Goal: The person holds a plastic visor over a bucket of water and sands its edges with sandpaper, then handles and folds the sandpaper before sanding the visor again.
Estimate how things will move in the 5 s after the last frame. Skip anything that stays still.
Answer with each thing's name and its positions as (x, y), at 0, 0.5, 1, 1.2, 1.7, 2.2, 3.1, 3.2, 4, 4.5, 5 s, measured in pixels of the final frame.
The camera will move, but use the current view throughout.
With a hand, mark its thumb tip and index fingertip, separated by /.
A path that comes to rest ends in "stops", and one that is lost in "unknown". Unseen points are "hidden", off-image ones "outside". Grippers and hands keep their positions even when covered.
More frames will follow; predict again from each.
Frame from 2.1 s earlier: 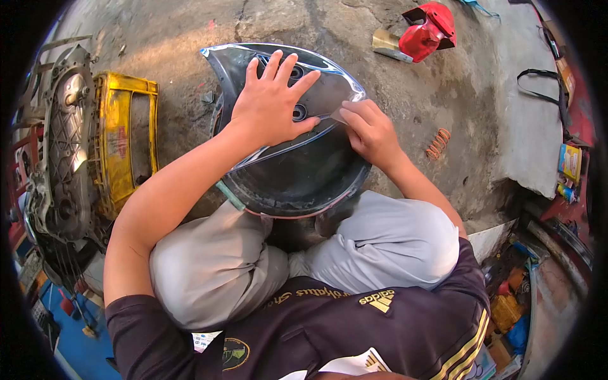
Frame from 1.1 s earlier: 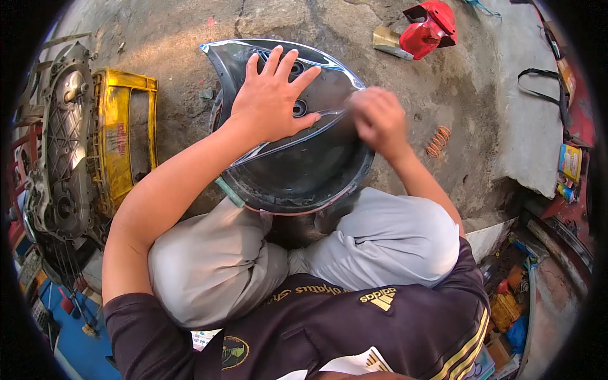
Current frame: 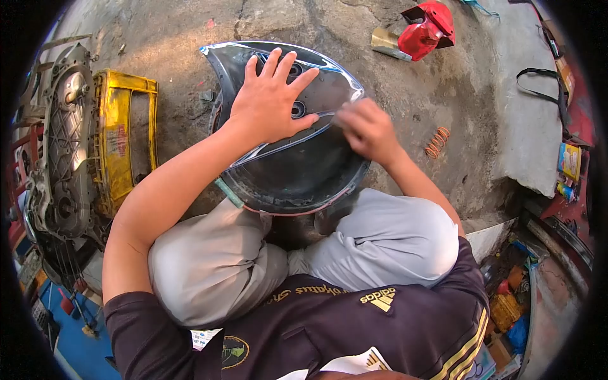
small dark gray sandpaper piece: (338, 119) (340, 111) (357, 98) (356, 102) (350, 104) (353, 104) (339, 117) (348, 108) stops
right hand: (348, 126)/(341, 115) (352, 120)/(344, 104) (364, 108)/(359, 92) (362, 110)/(357, 93) (360, 112)/(353, 97) (361, 116)/(349, 102) (351, 125)/(337, 111) (360, 119)/(349, 101) (358, 117)/(350, 101) (357, 117)/(346, 102) (362, 115)/(353, 99)

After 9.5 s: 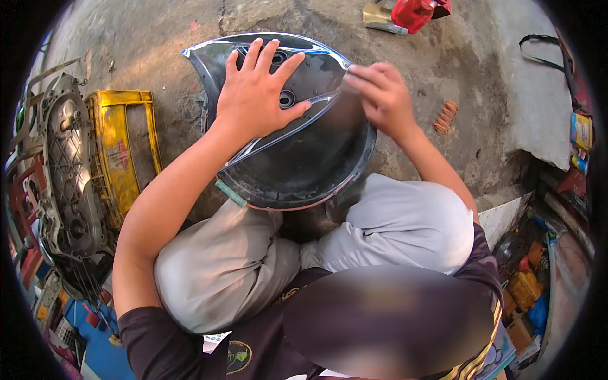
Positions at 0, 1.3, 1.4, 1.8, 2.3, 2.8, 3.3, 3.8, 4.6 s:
small dark gray sandpaper piece: (349, 84) (505, 144) (538, 138) outside outside (330, 21) (341, 43) (315, 49) (315, 46)
left hand: (304, 101)/(300, 54) (339, 117)/(327, 47) (376, 92)/(350, 8) outside outside (296, 24)/(267, 4) (265, 15)/outside (277, 53)/(270, 13) (268, 57)/outside
right hand: (358, 98)/(342, 85) (506, 161)/(511, 112) (549, 162)/(550, 88) unknown

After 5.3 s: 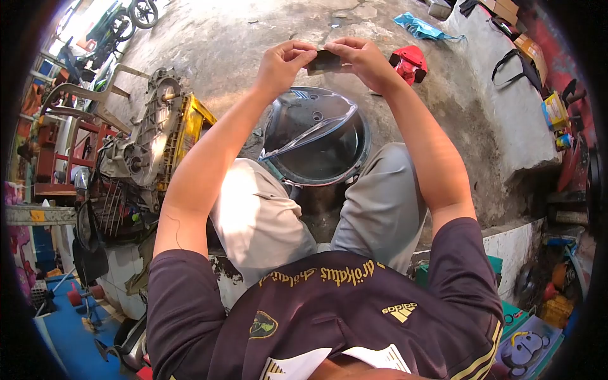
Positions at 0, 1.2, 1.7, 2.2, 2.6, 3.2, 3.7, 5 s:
small dark gray sandpaper piece: (324, 62) (321, 57) (321, 56) (322, 57) (322, 57) (324, 54) (317, 54) (318, 42)
right hand: (328, 47)/(323, 48) (327, 58)/(324, 48) (327, 54)/(324, 48) (327, 49)/(325, 47) (325, 50)/(324, 47) (328, 56)/(323, 47) (329, 59)/(324, 53) (328, 40)/(326, 32)

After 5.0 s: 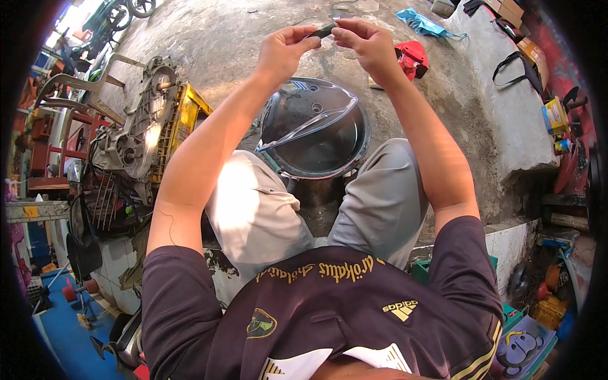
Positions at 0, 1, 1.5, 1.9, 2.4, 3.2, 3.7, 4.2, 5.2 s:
small dark gray sandpaper piece: (323, 31) (326, 29) (325, 29) (326, 31) (329, 33) (325, 52) (361, 86) (361, 101) (361, 67)
left hand: (319, 40)/(317, 31) (321, 38)/(319, 27) (322, 37)/(320, 27) (324, 37)/(323, 27) (325, 40)/(324, 29) (323, 59)/(324, 49) (329, 96)/(327, 78) (318, 122)/(322, 94) (340, 83)/(340, 79)
right hand: (334, 30)/(331, 22) (342, 21)/(331, 22) (340, 21)/(332, 22) (342, 23)/(334, 24) (344, 25)/(335, 26) (338, 53)/(335, 50) (365, 94)/(364, 88) (365, 107)/(360, 97) (366, 76)/(365, 62)

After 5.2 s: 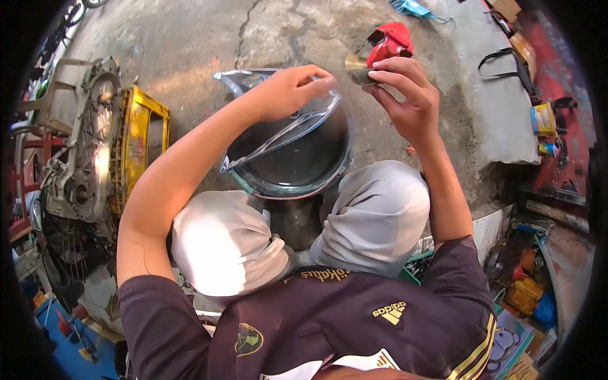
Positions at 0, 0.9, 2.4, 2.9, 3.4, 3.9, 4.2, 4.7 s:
small dark gray sandpaper piece: (363, 76) (354, 84) (332, 102) (330, 115) (328, 120) (330, 121) (320, 123) (319, 114)
left hand: (329, 92)/(326, 81) (315, 88)/(320, 53) (311, 109)/(317, 70) (314, 113)/(317, 84) (318, 119)/(324, 92) (322, 112)/(325, 91) (313, 103)/(317, 94) (310, 112)/(310, 89)
right hand: (368, 88)/(372, 71) (386, 93)/(378, 49) (358, 114)/(349, 93) (360, 122)/(348, 101) (356, 124)/(341, 105) (355, 124)/(342, 110) (351, 129)/(336, 118) (348, 128)/(333, 116)

